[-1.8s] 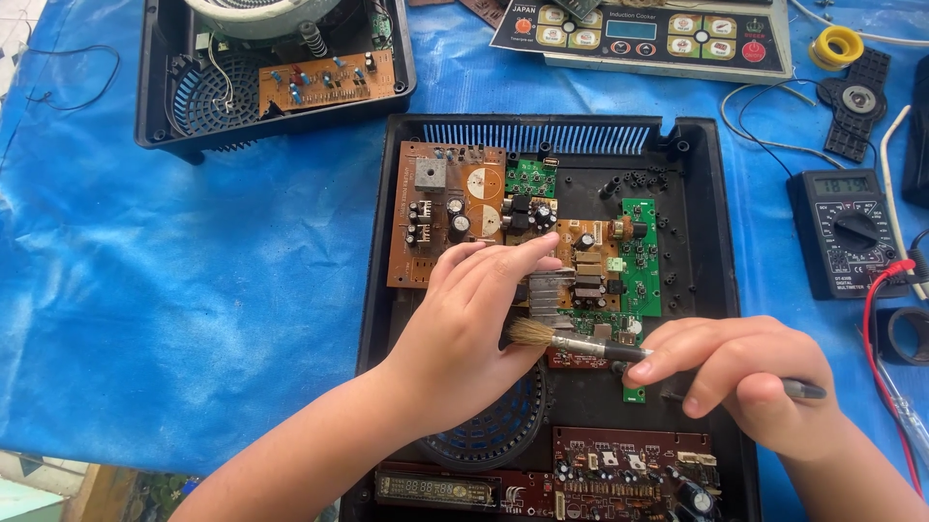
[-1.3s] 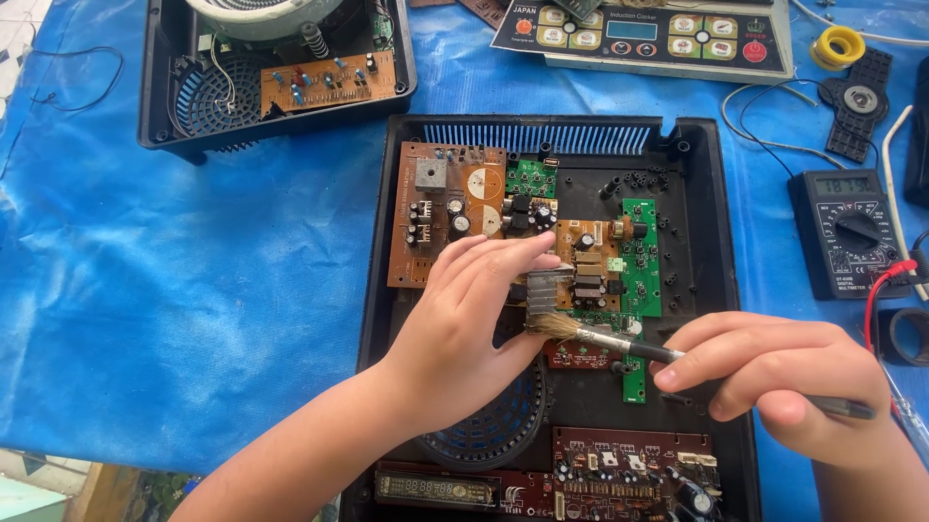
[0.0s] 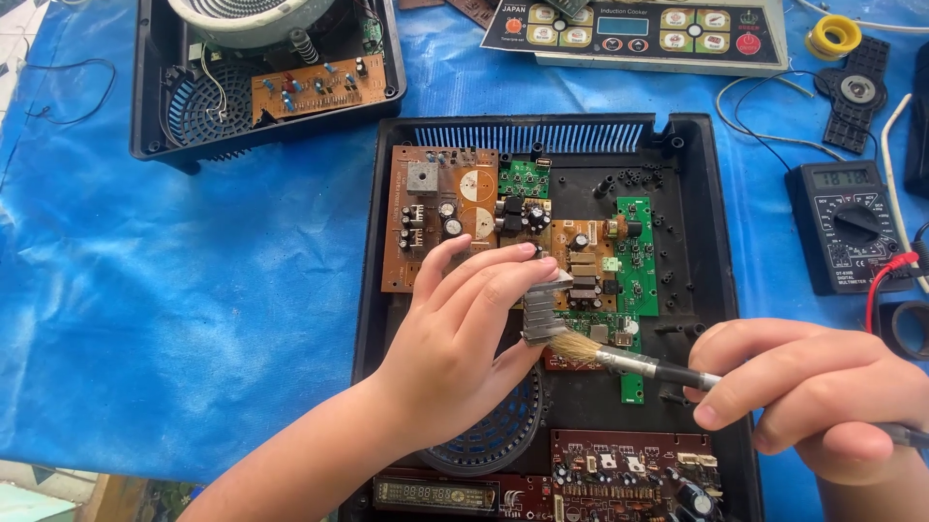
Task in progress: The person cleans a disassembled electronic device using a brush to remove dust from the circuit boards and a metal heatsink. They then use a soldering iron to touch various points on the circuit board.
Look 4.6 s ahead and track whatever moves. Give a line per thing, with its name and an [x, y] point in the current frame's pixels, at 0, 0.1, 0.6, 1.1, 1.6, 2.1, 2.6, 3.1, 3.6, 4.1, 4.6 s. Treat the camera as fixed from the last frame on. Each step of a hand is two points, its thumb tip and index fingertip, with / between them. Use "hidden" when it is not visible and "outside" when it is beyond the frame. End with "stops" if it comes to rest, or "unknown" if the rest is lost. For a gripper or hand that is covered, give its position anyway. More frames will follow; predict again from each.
paintbrush with black and grey handle: [704, 381] [696, 380] [675, 376] [676, 374] [712, 375] [667, 339] [782, 252] [652, 295] [651, 303] [670, 327] [692, 363]
finned metal heatsink: [543, 310] [543, 311] [548, 309] [545, 309] [552, 324] [549, 323] [545, 310] [577, 363] [589, 388] [566, 356] [530, 324]
left hand: [541, 335]/[547, 278] [539, 336]/[547, 277] [531, 336]/[552, 269] [548, 340]/[552, 270] [553, 352]/[558, 278] [552, 340]/[552, 278] [550, 344]/[546, 260] [570, 359]/[593, 342] [587, 395]/[607, 365] [569, 388]/[576, 313] [524, 351]/[545, 274]
right hand: [863, 436]/[766, 445] [831, 440]/[748, 443] [843, 427]/[728, 441] [847, 436]/[727, 435] [921, 395]/[787, 426] [754, 362]/[720, 365] outside/[888, 298] [633, 371]/[632, 331] [624, 367]/[626, 339] [698, 405]/[699, 362] [767, 443]/[731, 439]

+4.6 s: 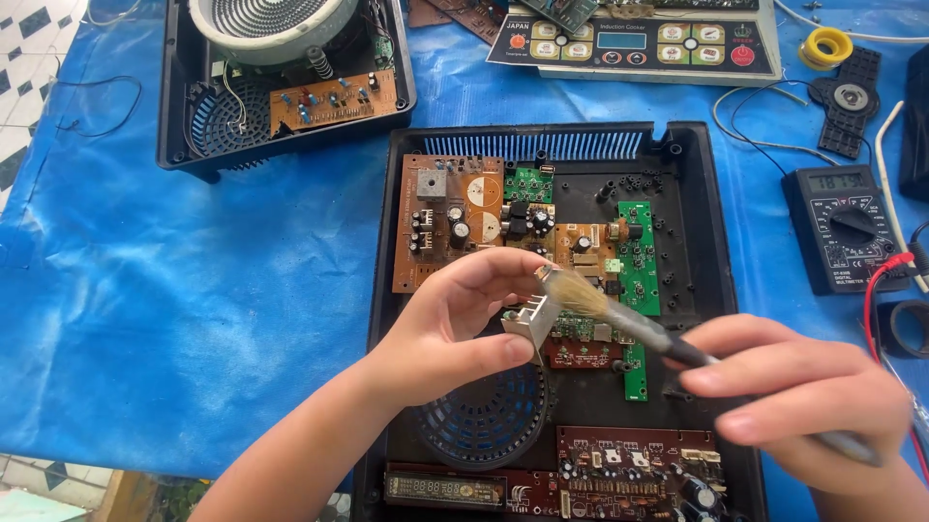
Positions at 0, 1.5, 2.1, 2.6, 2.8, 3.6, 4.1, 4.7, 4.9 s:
paintbrush with black and grey handle: [690, 355] [704, 341] [710, 344] [699, 375] [695, 361] [699, 330] [701, 375] [762, 395] [760, 388]
finned metal heatsink: [534, 318] [555, 319] [563, 313] [561, 300] [560, 297] [556, 312] [557, 312] [544, 310] [540, 326]
left hand: [529, 342]/[548, 271] [550, 354]/[568, 267] [556, 352]/[562, 272] [555, 342]/[557, 262] [559, 343]/[562, 260] [550, 352]/[554, 267] [548, 356]/[559, 268] [553, 353]/[544, 261] [554, 350]/[552, 275]
right hand: [762, 429]/[727, 426] [805, 390]/[757, 381] [808, 406]/[753, 398] [785, 418]/[723, 421] [775, 389]/[717, 391] [796, 369]/[733, 366] [819, 401]/[745, 409] outside/[820, 398] outside/[872, 449]

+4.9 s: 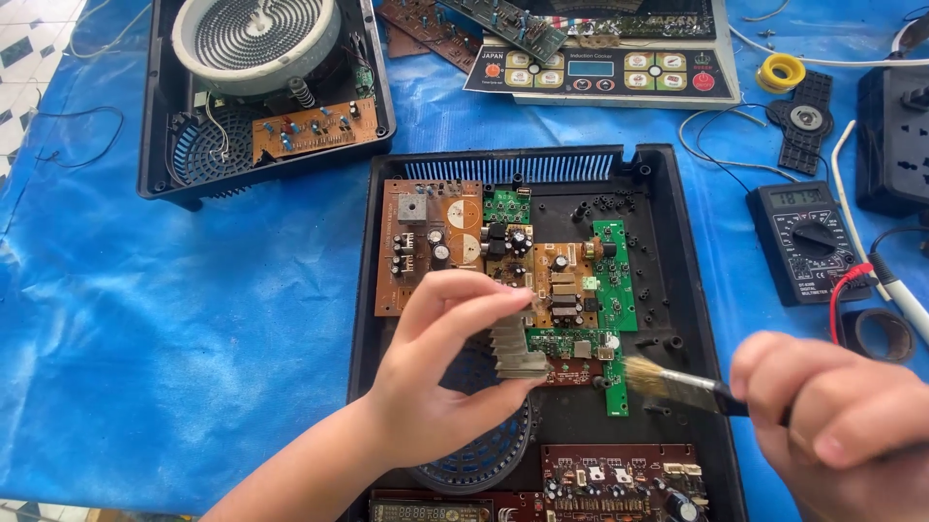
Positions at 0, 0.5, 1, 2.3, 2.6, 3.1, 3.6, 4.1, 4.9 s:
paintbrush with black and grey handle: [726, 399] [734, 376] [674, 415] [689, 414] [685, 418] [693, 425] [689, 426] [673, 414] [703, 380]
finned metal heatsink: [514, 345] [553, 367] [559, 390] [571, 390] [569, 389] [569, 389] [573, 392] [571, 383] [602, 342]
left hand: [529, 368]/[523, 296] [546, 395]/[561, 330] [545, 399]/[579, 361] [554, 402]/[580, 378] [551, 399]/[578, 374] [557, 433]/[575, 339] [552, 437]/[571, 338] [555, 417]/[575, 355] [545, 399]/[530, 321]
right hand: [900, 461]/[831, 455] [611, 402]/[622, 382] [602, 373]/[609, 348] [609, 383]/[611, 357] [609, 383]/[613, 357] [621, 377]/[619, 359] [612, 387]/[616, 368] [597, 382]/[601, 352] [638, 339]/[637, 318]

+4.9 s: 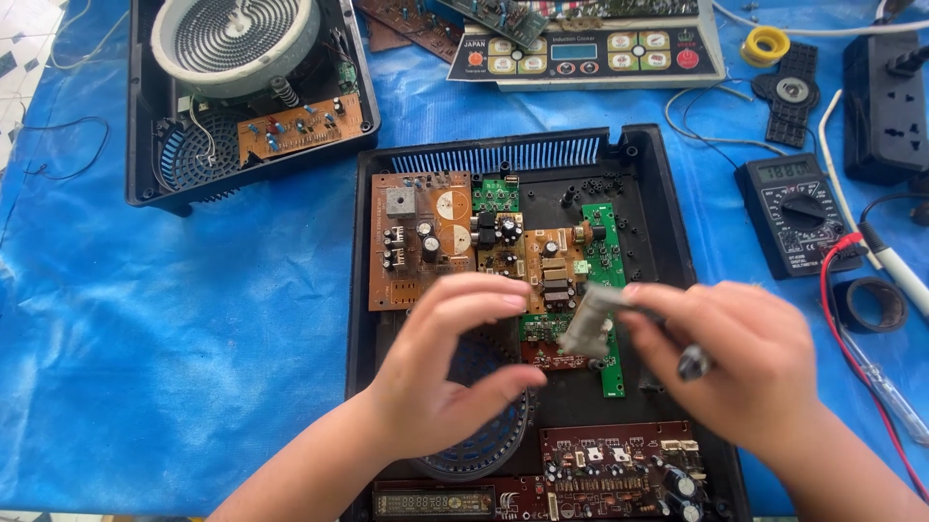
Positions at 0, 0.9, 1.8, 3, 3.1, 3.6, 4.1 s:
paintbrush with black and grey handle: [697, 357] [585, 176] [588, 169] [542, 335] [552, 341] [527, 405] [553, 416]
finned metal heatsink: [592, 322] [536, 199] stops
left hand: [539, 382]/[520, 304] [446, 297]/[447, 370] [431, 297]/[449, 352] [390, 285]/[426, 277] [393, 290]/[430, 272] [429, 303]/[447, 279] [404, 279]/[436, 278]
right hand: [631, 320]/[629, 299] [549, 183]/[551, 182] [550, 161]/[550, 160] [562, 336]/[441, 317] [503, 342]/[440, 340] [556, 378]/[450, 371] [582, 391]/[471, 394]

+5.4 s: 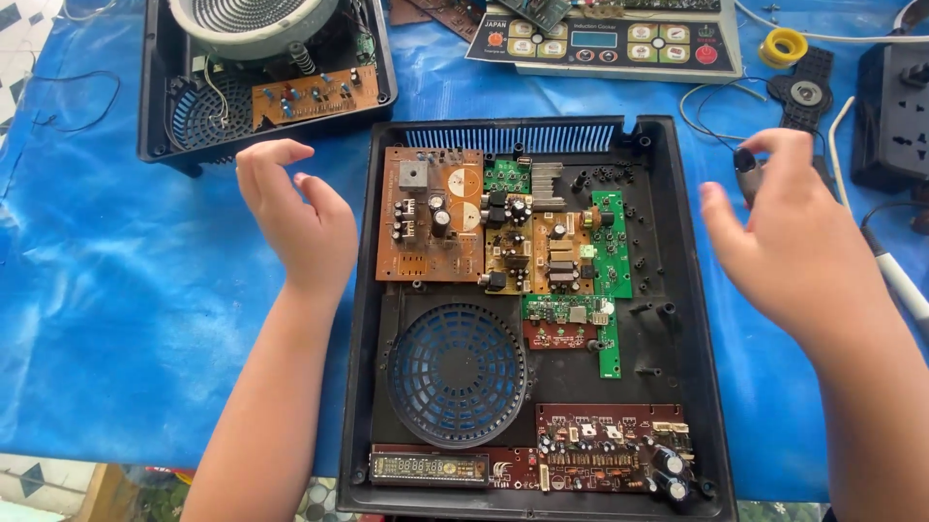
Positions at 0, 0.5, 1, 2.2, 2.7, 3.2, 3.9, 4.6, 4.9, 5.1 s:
paintbrush with black and grey handle: [750, 181] [752, 209] hidden hidden hidden [724, 236] stops
left hand: [297, 185]/[308, 160] [290, 201]/[287, 173] [280, 177]/[286, 173] [149, 170]/[199, 192] [159, 170]/[215, 202] [212, 162]/[262, 194] [259, 121]/[297, 183] [259, 132]/[299, 198] stops
right hand: [712, 192]/[753, 156] [735, 187]/[757, 145] [727, 210]/[710, 166] unknown

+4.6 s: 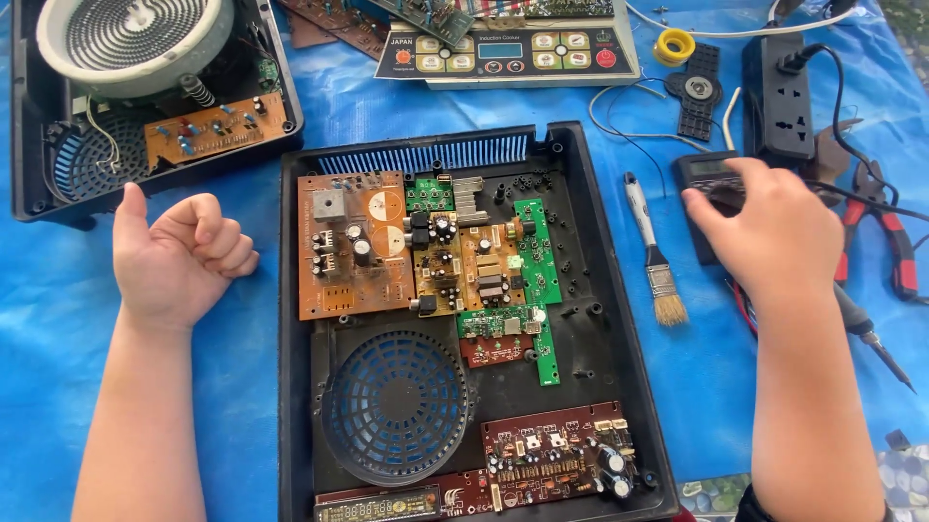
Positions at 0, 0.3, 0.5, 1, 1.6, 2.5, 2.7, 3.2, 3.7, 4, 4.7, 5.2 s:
paintbrush with black and grey handle: [652, 249] [652, 249] [643, 234] [700, 232] outside outside outside outside stops
soldering iron with white and grey handle: [853, 316] [853, 316] [853, 316] [853, 316] [853, 316] [853, 316] [853, 316] [853, 316] [831, 299] [924, 327] outside outside
left hand: [138, 182]/[197, 247] [143, 182]/[199, 246] [146, 183]/[200, 247] [153, 183]/[201, 244] [172, 190]/[205, 244] [188, 191]/[214, 242] [195, 189]/[214, 243] stops
right hand: [691, 190]/[732, 165] [620, 217]/[640, 196] [622, 228]/[628, 195] [695, 201]/[696, 173] outside outside outside outside/[911, 329] [825, 314]/[835, 298] [923, 345]/[901, 321] unknown

